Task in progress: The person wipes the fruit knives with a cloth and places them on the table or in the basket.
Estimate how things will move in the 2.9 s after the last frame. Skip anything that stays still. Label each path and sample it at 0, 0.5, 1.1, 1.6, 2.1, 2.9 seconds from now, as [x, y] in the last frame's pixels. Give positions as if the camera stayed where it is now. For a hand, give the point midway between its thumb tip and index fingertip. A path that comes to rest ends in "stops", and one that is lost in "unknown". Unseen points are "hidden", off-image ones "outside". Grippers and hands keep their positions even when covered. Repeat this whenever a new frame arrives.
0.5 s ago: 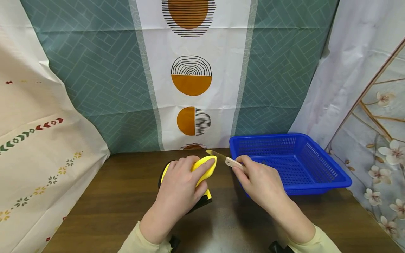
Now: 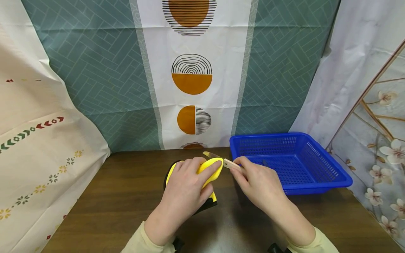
yellow cloth with black edge: [204, 176] [204, 176] [198, 173] [192, 170] [188, 168] hidden
left hand: [213, 173] [213, 173] [206, 169] [200, 166] [195, 164] unknown

